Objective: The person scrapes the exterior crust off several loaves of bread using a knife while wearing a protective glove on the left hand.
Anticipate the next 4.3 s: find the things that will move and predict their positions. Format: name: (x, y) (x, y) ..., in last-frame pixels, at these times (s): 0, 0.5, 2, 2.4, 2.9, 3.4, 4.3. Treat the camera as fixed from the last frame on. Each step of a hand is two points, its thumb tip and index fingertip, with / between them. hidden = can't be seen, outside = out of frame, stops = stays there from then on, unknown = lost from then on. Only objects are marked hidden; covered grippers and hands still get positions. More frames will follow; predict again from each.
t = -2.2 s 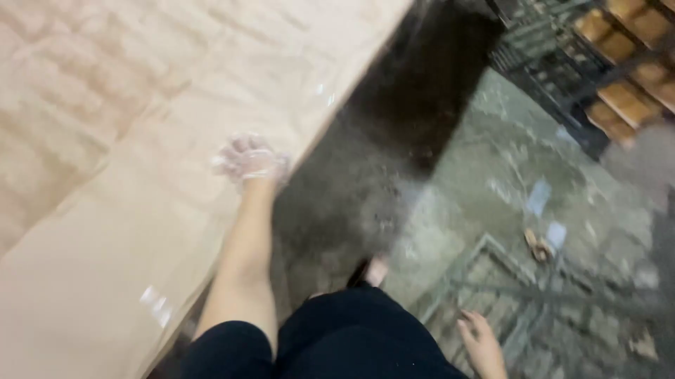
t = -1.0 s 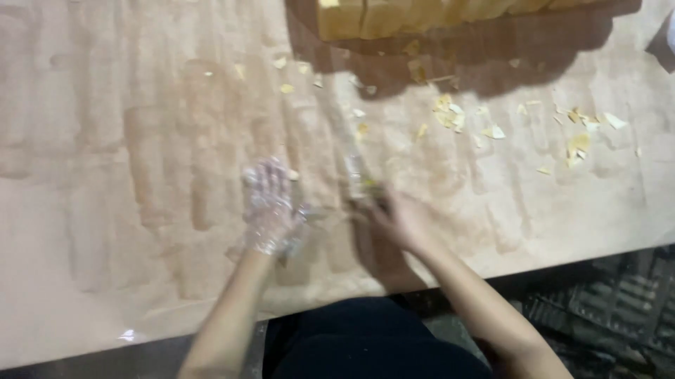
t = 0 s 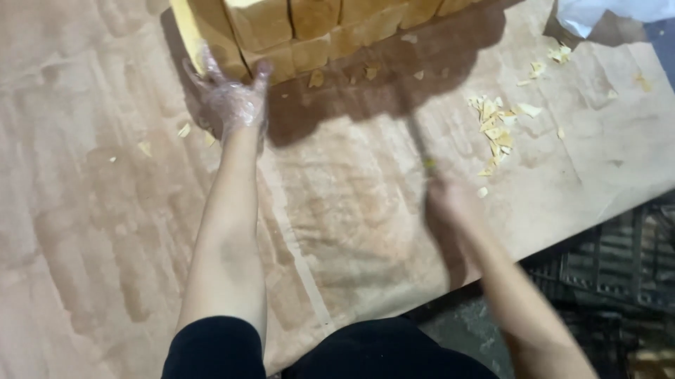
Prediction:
long knife with green handle: (424, 153) (489, 165) (360, 363) (396, 294) (377, 316) (439, 248) (363, 273)
golden bread loaf: (208, 34) (213, 10) (325, 354) (319, 342) (321, 333) (315, 280) (297, 294)
left hand: (266, 66)/(193, 47) (226, 58)/(165, 41) (337, 376)/(282, 315) (342, 366)/(280, 306) (340, 351)/(274, 307) (314, 235)/(286, 200) (323, 356)/(266, 310)
right hand: (432, 176)/(430, 159) (486, 193)/(486, 176) (419, 345)/(395, 338) (430, 293)/(418, 290) (430, 313)/(411, 304) (429, 272)/(413, 250) (367, 303)/(349, 280)

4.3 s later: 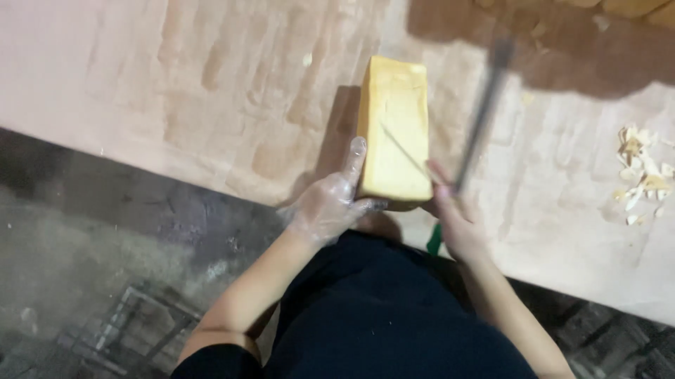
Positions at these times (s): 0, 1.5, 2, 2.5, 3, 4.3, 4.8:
long knife with green handle: (471, 147) (505, 154) (522, 174) (411, 117) (477, 115) (477, 115) (463, 100)
golden bread loaf: (395, 131) (476, 115) (399, 126) (190, 147) (223, 123) (161, 40) (161, 40)
pale bread loaf: hidden hidden hidden hidden hidden (581, 20) (364, 59)
left hand: (382, 197)/(355, 131) (441, 170)/(441, 75) (420, 168)/(440, 99) (175, 154)/(187, 128) (193, 128)/(223, 99) (404, 154)/(405, 103) (371, 158)/(384, 110)
right hand: (440, 186)/(430, 162) (527, 202)/(530, 178) (493, 188)/(487, 170) (426, 152)/(434, 124) (337, 176)/(323, 151) (580, 22)/(626, 13) (453, 155)/(472, 127)

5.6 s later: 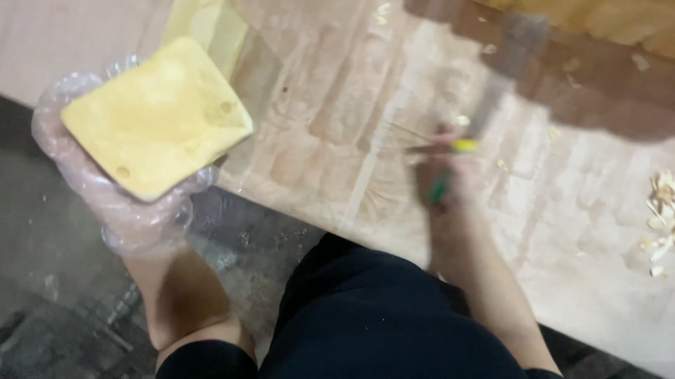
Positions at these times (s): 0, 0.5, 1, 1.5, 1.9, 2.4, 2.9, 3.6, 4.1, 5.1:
long knife with green handle: (477, 121) (448, 153) (448, 153) (491, 152) (508, 201) (526, 209) (580, 217) (581, 158) (586, 165) (532, 237)
pale bread loaf: (158, 118) (106, 270) (115, 274) (403, 179) (452, 168) (452, 168) (438, 166) (440, 194) (403, 186) (506, 186)
left hand: (210, 166)/(97, 112) (138, 308)/(48, 281) (103, 289)/(61, 254) (394, 227)/(382, 131) (440, 215)/(446, 124) (443, 213)/(448, 128) (428, 212)/(433, 128) (413, 232)/(434, 145) (344, 206)/(339, 141) (476, 227)/(498, 150)
right hand: (441, 160)/(444, 144) (397, 136)/(398, 103) (296, 176)/(288, 170) (503, 196)/(511, 164) (529, 255)/(531, 223) (546, 244)/(549, 222) (573, 255)/(584, 238) (522, 190)/(519, 186) (521, 194)/(525, 182) (547, 267)/(542, 240)

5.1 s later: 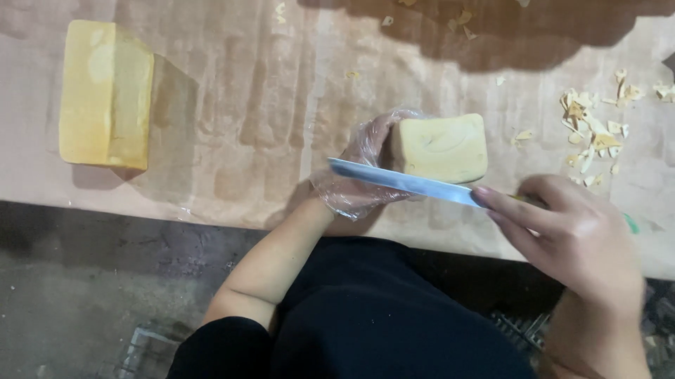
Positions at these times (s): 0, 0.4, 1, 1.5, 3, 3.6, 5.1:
long knife with green handle: (459, 195) (460, 182) (483, 165) (597, 136) (400, 174) (418, 169) (482, 176)
pale bread loaf: (439, 149) (444, 146) (431, 137) (364, 142) (347, 147) (347, 148) (336, 151)
left hand: (427, 196)/(419, 118) (430, 194)/(421, 115) (424, 183)/(408, 107) (398, 108)/(395, 54) (349, 193)/(333, 137) (349, 195)/(333, 138) (398, 161)/(378, 117)
right hand: (500, 212)/(486, 188) (503, 201)/(498, 183) (522, 196)/(519, 173) (607, 195)/(610, 174) (418, 196)/(410, 177) (438, 197)/(432, 178) (509, 200)/(504, 179)

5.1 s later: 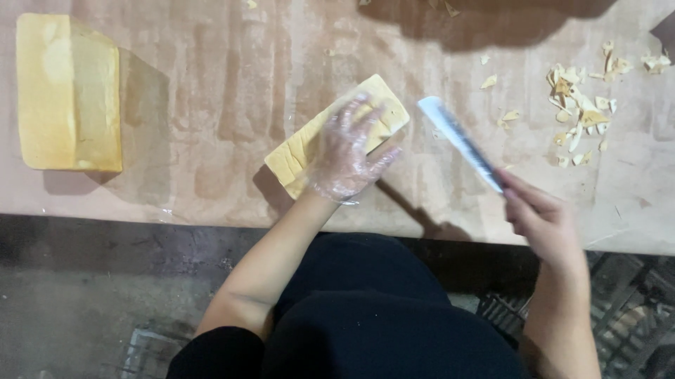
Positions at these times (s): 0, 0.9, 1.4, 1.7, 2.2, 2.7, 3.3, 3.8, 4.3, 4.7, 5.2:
long knife with green handle: (483, 168) (459, 165) (482, 151) (428, 153) (532, 147) (389, 65) (390, 92) (516, 81) (424, 131) (408, 141) outside
pale bread loaf: (335, 136) (334, 135) (351, 124) (347, 175) (341, 163) (338, 149) (312, 155) (296, 121) (297, 115) (284, 119) (279, 111)
left hand: (400, 150)/(381, 102) (400, 176)/(382, 112) (360, 160)/(356, 88) (348, 172)/(349, 159) (315, 202)/(316, 146) (302, 201)/(302, 147) (272, 164)/(257, 130) (292, 123)/(271, 89) (348, 156)/(344, 104) (365, 155)/(348, 93) (315, 121)/(298, 65)
right hand: (509, 194)/(505, 172) (476, 190)/(478, 169) (492, 191)/(493, 169) (454, 175)/(437, 155) (536, 160)/(528, 148) (391, 108)/(392, 101) (391, 114)/(382, 127) (497, 97)/(492, 87) (444, 158)/(440, 135) (434, 167)/(429, 144) (444, 67)/(441, 64)

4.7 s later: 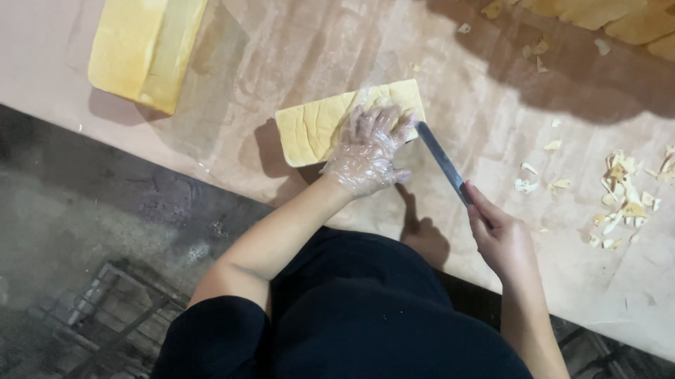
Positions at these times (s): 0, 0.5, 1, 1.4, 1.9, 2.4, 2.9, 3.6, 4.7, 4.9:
long knife with green handle: (454, 177) (505, 31) outside (467, 137) (558, 192) (477, 160) (496, 165) (567, 185) (538, 160) (471, 171)
pale bread loaf: (350, 122) (346, 113) (232, 15) (244, 16) stops
golden bread loaf: hidden outside outside (429, 96) (465, 145) (463, 139) (448, 145) (444, 139) (415, 148) (397, 145)
left hand: (408, 178)/(410, 115) (369, 131)/(370, 72) (231, 61)/(231, 13) (334, 106)/(321, 6) (441, 191)/(484, 99) (439, 187)/(445, 94) (430, 192)/(434, 97) (430, 188)/(429, 95) (446, 162)/(444, 94) (417, 190)/(427, 121)
right hand: (471, 210)/(472, 186) (507, 118)/(504, 113) outside (463, 162)/(469, 113) (546, 227)/(556, 202) (501, 189)/(495, 165) (510, 188)/(513, 165) (550, 211)/(560, 194) (528, 193)/(542, 172) (476, 198)/(479, 175)

